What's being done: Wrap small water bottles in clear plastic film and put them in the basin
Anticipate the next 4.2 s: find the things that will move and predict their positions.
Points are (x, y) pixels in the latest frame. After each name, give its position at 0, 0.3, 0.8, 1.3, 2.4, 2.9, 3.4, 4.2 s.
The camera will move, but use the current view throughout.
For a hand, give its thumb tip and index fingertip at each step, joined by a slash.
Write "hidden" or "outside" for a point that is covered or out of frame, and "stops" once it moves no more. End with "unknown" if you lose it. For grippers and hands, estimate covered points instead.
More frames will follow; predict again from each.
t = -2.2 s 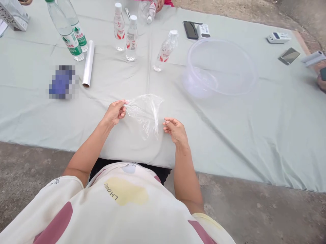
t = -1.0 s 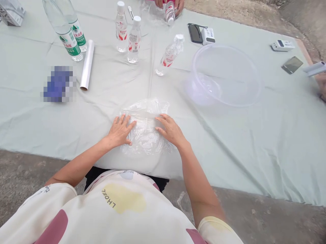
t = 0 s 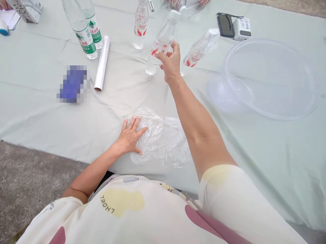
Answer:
small water bottle with red label: (162, 44) (157, 136) (147, 137) (144, 133) (146, 132) (146, 132) (164, 127) (187, 128)
clear plastic film sheet: (160, 138) (162, 142) (163, 137) (164, 137) (161, 138) (163, 140) (176, 138) (186, 130)
left hand: (140, 154)/(146, 129) (140, 154)/(146, 125) (141, 152)/(142, 118) (135, 152)/(129, 140) (132, 153)/(133, 155) (139, 155)/(142, 157) (178, 164)/(178, 154) (206, 192)/(205, 188)
right hand: (156, 52)/(162, 41) (160, 127)/(153, 126) (149, 138)/(145, 130) (140, 135)/(149, 126) (150, 98)/(139, 94) (155, 111)/(150, 113) unknown

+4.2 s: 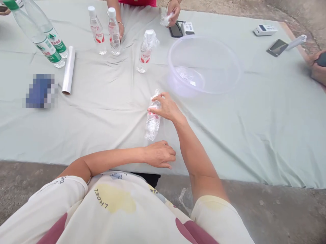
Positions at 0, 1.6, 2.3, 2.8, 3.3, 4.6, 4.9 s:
small water bottle with red label: (154, 117) (129, 141) (141, 66) (137, 58) stops
clear plastic film sheet: (153, 119) (129, 141) (141, 67) (137, 59) stops
left hand: (171, 168)/(169, 165) (127, 128)/(123, 134) (125, 119)/(129, 113) (123, 117)/(129, 113) (123, 117)/(129, 114) (114, 128)/(120, 123) (103, 122)/(106, 125)
right hand: (149, 110)/(152, 103) (127, 150)/(123, 152) (147, 39)/(148, 41) (143, 24)/(147, 28) unknown

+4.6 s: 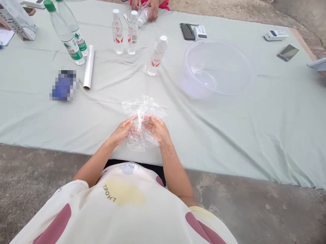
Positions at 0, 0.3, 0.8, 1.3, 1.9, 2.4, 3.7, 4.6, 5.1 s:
small water bottle with red label: (132, 34) (132, 34) (132, 34) (132, 34) (132, 34) (135, 37) (130, 126) (133, 122) (135, 123)
clear plastic film sheet: (142, 123) (142, 126) (153, 128) (149, 129) (145, 125) (141, 121) (143, 127) (149, 128) (151, 125)
left hand: (135, 120)/(138, 117) (123, 115)/(125, 118) (125, 119)/(125, 116) (127, 139)/(132, 115) (127, 131)/(134, 106) (122, 111)/(121, 100) (117, 142)/(113, 139) (138, 143)/(138, 144) (141, 144)/(143, 142)
right hand: (151, 115)/(146, 117) (168, 113)/(167, 117) (190, 113)/(190, 112) (162, 132)/(158, 116) (132, 52)/(137, 39) (132, 40)/(133, 26) (122, 104)/(120, 103) (142, 110)/(138, 113) (132, 123)/(131, 120)

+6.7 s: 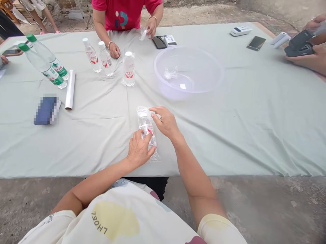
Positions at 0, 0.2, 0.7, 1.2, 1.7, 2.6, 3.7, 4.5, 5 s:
small water bottle with red label: (147, 129) (152, 128) (156, 135) (147, 140) (127, 119) (129, 70) stops
small water bottle with red label: (106, 60) (106, 60) (106, 60) (106, 60) (106, 60) (106, 60) (105, 107) (106, 109) (106, 109)
clear plastic film sheet: (148, 131) (152, 129) (157, 136) (146, 141) (127, 120) (129, 71) stops
clear plastic film sheet: hidden hidden hidden hidden hidden hidden (147, 70) (156, 82) (140, 135)
left hand: (153, 147)/(152, 135) (157, 149)/(160, 136) (154, 152)/(154, 133) (134, 150)/(140, 143) (120, 118)/(128, 116) (127, 127)/(133, 125) (128, 128)/(133, 125) (132, 129)/(134, 122) (135, 135)/(134, 137)
right hand: (152, 115)/(148, 111) (141, 113)/(140, 113) (152, 119)/(157, 120) (148, 125)/(146, 123) (110, 106)/(117, 106) (126, 49)/(130, 42) (102, 102)/(106, 95) (169, 81)/(168, 87) (155, 105)/(152, 105)

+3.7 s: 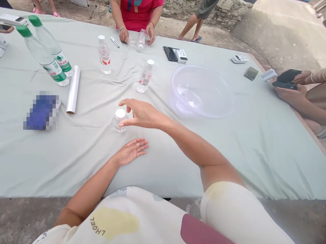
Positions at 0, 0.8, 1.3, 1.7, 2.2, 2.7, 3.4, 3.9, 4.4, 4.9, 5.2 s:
small water bottle with red label: (121, 120) (120, 121) (120, 121) (120, 121) (120, 121) (120, 121) (126, 144) (130, 160) (127, 164) (127, 161) (126, 160)
clear plastic film sheet: (182, 91) (204, 114) (169, 164) (146, 162) (146, 159) (144, 161) (147, 165) (144, 166) (143, 161) (142, 156) (143, 159)
left hand: (140, 144)/(145, 140) (149, 149)/(149, 139) (163, 164)/(156, 162) (132, 152)/(132, 152) (141, 181)/(141, 157) (135, 183)/(136, 151) (127, 183)/(134, 148) (126, 185)/(129, 152) (120, 139)/(116, 141) (116, 127)/(114, 125) (110, 140)/(109, 138)
right hand: (121, 116)/(124, 107) (213, 112)/(204, 115) (188, 133)/(177, 128) (151, 159)/(149, 152) (164, 150)/(161, 150) (161, 151)/(157, 143) unknown

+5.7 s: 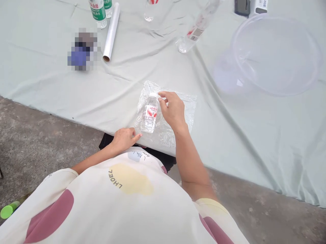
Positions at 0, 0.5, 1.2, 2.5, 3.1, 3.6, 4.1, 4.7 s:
small water bottle with red label: (151, 114) (150, 116) (156, 116) (175, 117) (190, 122) (190, 120) (206, 101) (164, 103)
clear plastic film sheet: (166, 117) (166, 119) (174, 120) (188, 112) (192, 125) (190, 125) (211, 99) (166, 102)
left hand: (141, 134)/(135, 138) (137, 137)/(137, 140) (148, 134)/(146, 137) (185, 148)/(194, 141) (182, 139)/(180, 143) (185, 133)/(185, 130) (176, 107)/(174, 113) (151, 97)/(149, 99)
right hand: (158, 99)/(155, 96) (138, 101)/(140, 104) (161, 101)/(155, 104) (178, 108)/(182, 106) (207, 115)/(211, 105) (191, 109)/(200, 101) (204, 100)/(224, 82) (185, 101)/(180, 94)

